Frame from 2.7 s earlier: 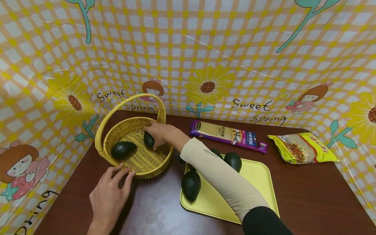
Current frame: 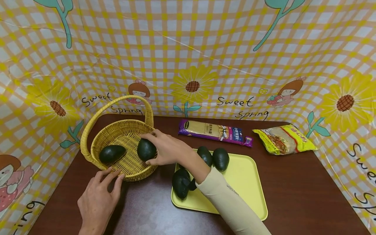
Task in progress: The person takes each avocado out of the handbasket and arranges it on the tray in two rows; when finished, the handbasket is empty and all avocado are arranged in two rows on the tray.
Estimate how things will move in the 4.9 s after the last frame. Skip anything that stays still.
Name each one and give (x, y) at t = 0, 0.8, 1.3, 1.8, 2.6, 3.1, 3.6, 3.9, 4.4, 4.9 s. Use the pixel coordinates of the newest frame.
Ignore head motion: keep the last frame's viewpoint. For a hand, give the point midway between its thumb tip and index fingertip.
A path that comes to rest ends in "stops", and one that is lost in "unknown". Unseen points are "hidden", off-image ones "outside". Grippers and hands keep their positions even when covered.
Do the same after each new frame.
dark green avocado: (146, 149) (154, 153) (156, 156) (161, 159) (172, 164) (180, 164) (188, 166) (192, 169) (197, 173) (200, 177)
right hand: (154, 148) (161, 152) (163, 154) (168, 158) (179, 163) (187, 164) (196, 166) (200, 169) (205, 171) (207, 177)

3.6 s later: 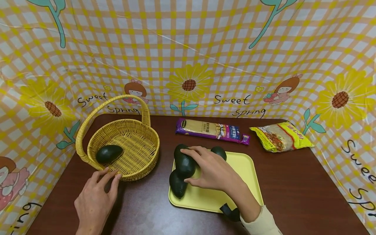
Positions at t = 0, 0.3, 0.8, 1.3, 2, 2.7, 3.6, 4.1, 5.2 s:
dark green avocado: (185, 164) (189, 167) (194, 171) (197, 176) (198, 183) (199, 185) (201, 184) (204, 182) hidden
right hand: (193, 165) (197, 167) (202, 170) (204, 175) (206, 182) (206, 184) (207, 184) (206, 181) (190, 167)

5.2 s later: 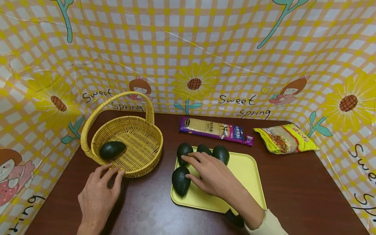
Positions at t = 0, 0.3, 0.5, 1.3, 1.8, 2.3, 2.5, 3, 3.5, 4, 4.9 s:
right hand: (193, 166) (185, 162) (182, 160) (170, 157) (164, 153) (160, 149) (157, 147) (151, 146) (146, 146) (141, 144) (133, 140)

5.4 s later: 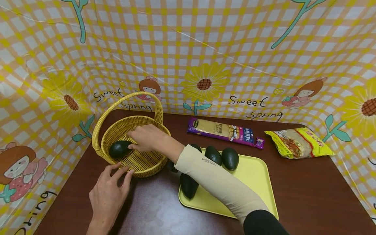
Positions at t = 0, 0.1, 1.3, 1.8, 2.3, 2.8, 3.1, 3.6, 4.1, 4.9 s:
dark green avocado: (121, 149) (121, 149) (119, 150) (123, 154) (127, 155) (130, 156) (134, 155) (137, 153) (141, 153) (149, 151)
right hand: (139, 142) (138, 143) (129, 146) (132, 154) (137, 157) (141, 158) (144, 157) (146, 155) (149, 153) (156, 151)

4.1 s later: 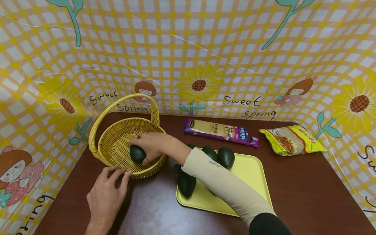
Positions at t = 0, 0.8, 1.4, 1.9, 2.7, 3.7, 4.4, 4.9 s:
dark green avocado: (138, 154) (146, 152) (153, 152) (159, 154) (168, 158) (191, 162) (208, 167) (219, 170)
right hand: (146, 155) (153, 152) (159, 153) (165, 154) (174, 159) (197, 163) (215, 168) (225, 170)

